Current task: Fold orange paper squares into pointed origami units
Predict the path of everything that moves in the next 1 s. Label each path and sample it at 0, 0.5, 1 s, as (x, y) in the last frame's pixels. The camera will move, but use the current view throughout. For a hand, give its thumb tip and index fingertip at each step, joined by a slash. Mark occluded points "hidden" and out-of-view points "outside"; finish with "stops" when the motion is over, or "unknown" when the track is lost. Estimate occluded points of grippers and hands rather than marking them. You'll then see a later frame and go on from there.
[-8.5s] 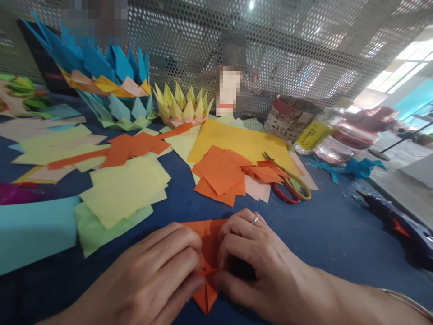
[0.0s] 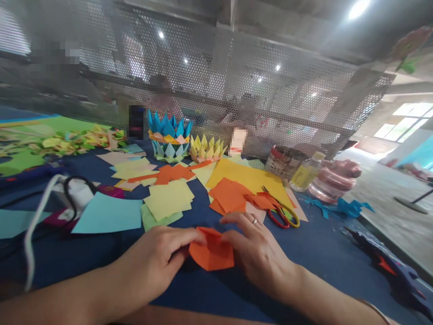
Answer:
left hand: (187, 249)/(209, 243) (179, 261)/(212, 266) (193, 252)/(195, 267)
right hand: (236, 236)/(221, 243) (225, 262)/(215, 274) (214, 272)/(216, 274)

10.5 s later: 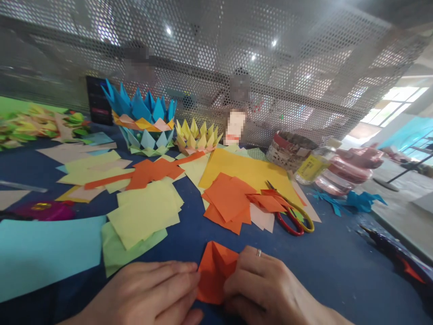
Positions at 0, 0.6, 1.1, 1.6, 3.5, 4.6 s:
left hand: (195, 298)/(202, 292) (198, 312)/(207, 285) (198, 308)/(202, 296) (193, 315)/(204, 291) (209, 318)/(208, 286) (196, 254)/(219, 245)
right hand: (226, 286)/(224, 306) (219, 285)/(225, 299) (228, 270)/(228, 288) (225, 268)/(224, 285) (241, 253)/(232, 257) (219, 286)/(217, 254)

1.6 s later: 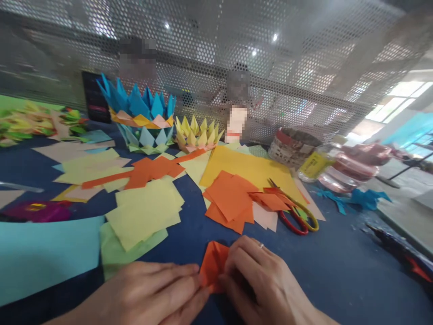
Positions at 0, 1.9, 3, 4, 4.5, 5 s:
folded orange origami paper: (214, 267) (224, 271) (220, 274) (213, 274) (210, 273) (209, 273)
left hand: (198, 319)/(209, 293) (214, 321)/(213, 287) (200, 254)/(224, 245) unknown
right hand: (230, 268)/(229, 285) (246, 254)/(238, 258) (224, 286)/(221, 254) (218, 293)/(228, 277) (224, 281)/(229, 297) (219, 282)/(227, 293)

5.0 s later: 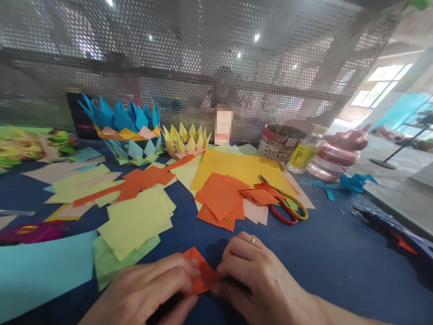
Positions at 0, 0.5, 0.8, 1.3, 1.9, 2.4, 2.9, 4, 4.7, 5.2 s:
folded orange origami paper: (200, 272) (201, 271) (201, 271) (199, 275) (197, 270) (192, 272) (192, 272) (192, 269) (190, 266) (199, 282)
right hand: (210, 280)/(219, 288) (215, 274)/(220, 283) (216, 270)/(222, 281) (213, 272)/(205, 271) (217, 265)/(226, 294) (229, 267)/(231, 298) (234, 271)/(237, 302) (202, 263)/(199, 253) (216, 275)/(190, 256) (217, 279)/(223, 298)

